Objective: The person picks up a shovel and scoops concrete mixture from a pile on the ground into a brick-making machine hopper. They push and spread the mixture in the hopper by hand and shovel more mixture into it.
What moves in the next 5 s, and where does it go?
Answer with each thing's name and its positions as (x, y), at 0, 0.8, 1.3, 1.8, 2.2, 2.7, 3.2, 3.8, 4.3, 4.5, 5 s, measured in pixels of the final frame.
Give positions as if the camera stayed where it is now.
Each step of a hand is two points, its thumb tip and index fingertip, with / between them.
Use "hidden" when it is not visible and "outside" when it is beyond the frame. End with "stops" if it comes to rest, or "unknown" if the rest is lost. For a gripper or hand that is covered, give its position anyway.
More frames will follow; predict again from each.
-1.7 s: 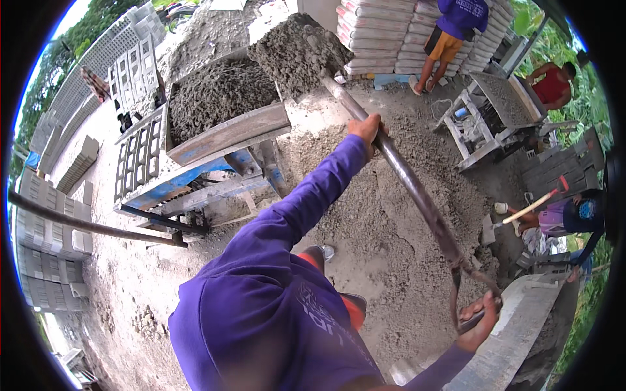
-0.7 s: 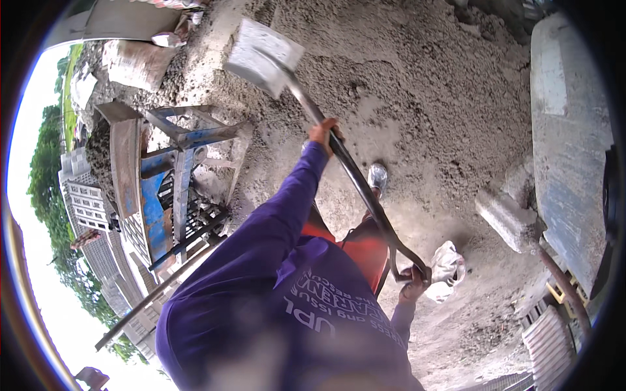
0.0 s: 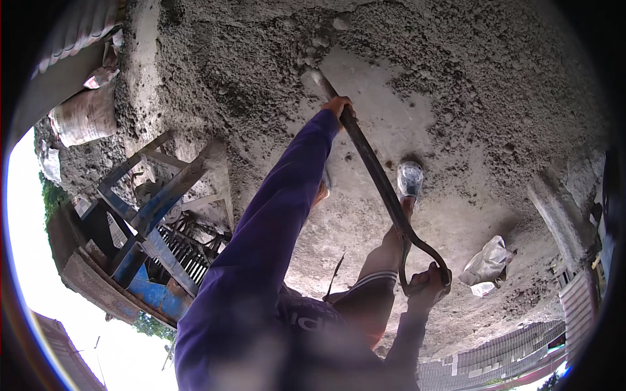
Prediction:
metal shovel with D-handle: (360, 143) (337, 240) (86, 310) (146, 309) (117, 310) (433, 236) (286, 162) (75, 212) hidden (109, 366) (110, 379)
left hand: (352, 99)/(349, 103) (347, 212)/(348, 218) (70, 299)/(78, 293) (130, 297)/(138, 300) (92, 333)/(89, 319) (446, 225)/(444, 226) (287, 130)/(288, 135) (71, 207)/(83, 213) (46, 310)/(47, 308) (72, 318)/(72, 310) outside
right hand: (435, 264)/(435, 270) (453, 376)/(455, 377) (294, 390)/outside (259, 305)/(266, 320) (393, 293)/(387, 290) (486, 363)/(487, 367) (382, 266)/(378, 280) outside unknown

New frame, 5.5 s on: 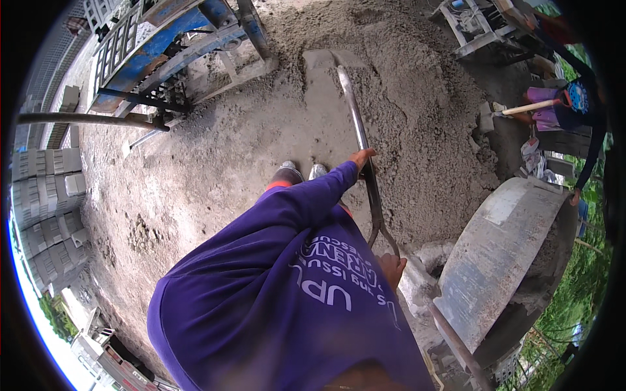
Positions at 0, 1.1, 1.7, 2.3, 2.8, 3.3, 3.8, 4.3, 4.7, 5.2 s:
metal shovel with D-handle: (362, 142) (351, 125) (315, 147) (279, 146) (298, 136) (303, 139) (314, 147) (339, 160) (360, 159) (371, 146)
left hand: (374, 152)/(371, 158) (229, 212)/(231, 213) (224, 224)/(227, 224) (221, 231)/(225, 230) (218, 257)/(222, 256) (193, 206)/(197, 203) (238, 240)/(239, 239) (232, 197)/(234, 195) (275, 248)/(276, 245) (279, 302)/(268, 285)
right hand: (374, 263)/(378, 265) (379, 163)/(386, 151) (357, 166)/(370, 171) (316, 154)/(329, 157) (304, 124)/(314, 119) (300, 119)/(312, 116) (332, 168)/(347, 152) (363, 191)/(378, 176) (380, 178)/(393, 168) (379, 132)/(393, 121)

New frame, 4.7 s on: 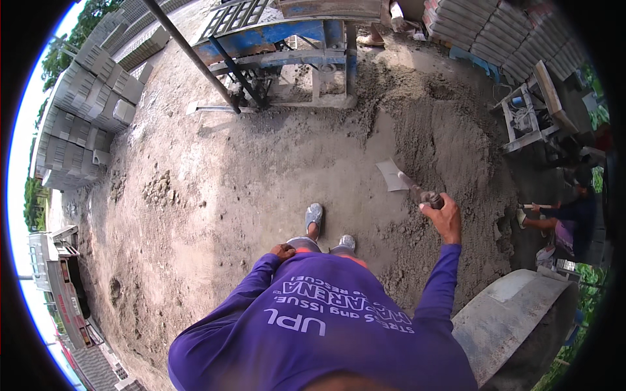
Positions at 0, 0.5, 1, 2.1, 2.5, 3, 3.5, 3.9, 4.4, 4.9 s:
metal shovel with D-handle: (412, 186) (424, 179) (424, 178) (429, 182) (420, 184) (400, 178) (369, 197) (356, 213) (373, 210) (399, 196)
left hand: (294, 250)/(295, 250) (277, 297)/(273, 277) (292, 281)/(304, 266) (290, 273)/(302, 262) (287, 292)/(309, 270) (278, 291)/(284, 282) (265, 313)/(266, 300) (253, 315)/(257, 304) (253, 284)/(260, 278) (256, 256)/(263, 250)
right hand: (424, 205)/(435, 203) (434, 168)/(445, 165) (431, 168)/(443, 162) (427, 175)/(440, 168) (431, 169)/(443, 165) (417, 155)/(428, 148) (386, 192)/(398, 183) (376, 245)/(389, 237) (373, 227)/(385, 218) (370, 190)/(375, 181)

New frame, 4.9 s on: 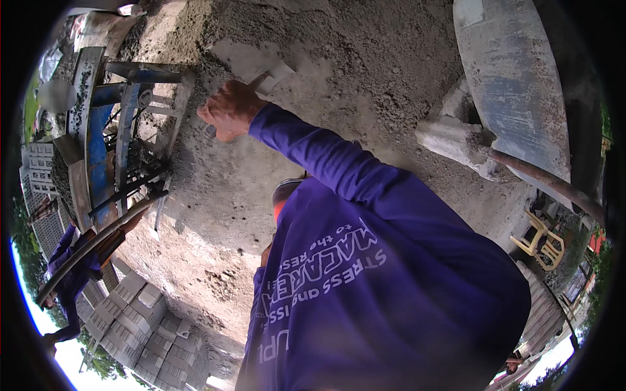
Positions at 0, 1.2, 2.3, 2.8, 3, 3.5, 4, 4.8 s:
metal shovel with D-handle: (252, 86) (220, 112) (221, 99) (219, 95) (218, 94) (219, 91) stops
left hand: (282, 245)/(280, 234) (305, 231)/(294, 220) (315, 249)/(299, 231) (318, 247)/(297, 224) stops
right hand: (229, 122)/(222, 112) (202, 106)/(200, 84) (187, 81)/(189, 59) (191, 81)/(190, 60) (189, 80)/(188, 60) (188, 79)/(188, 60) (187, 78)/(188, 60) (185, 75)/(185, 55)

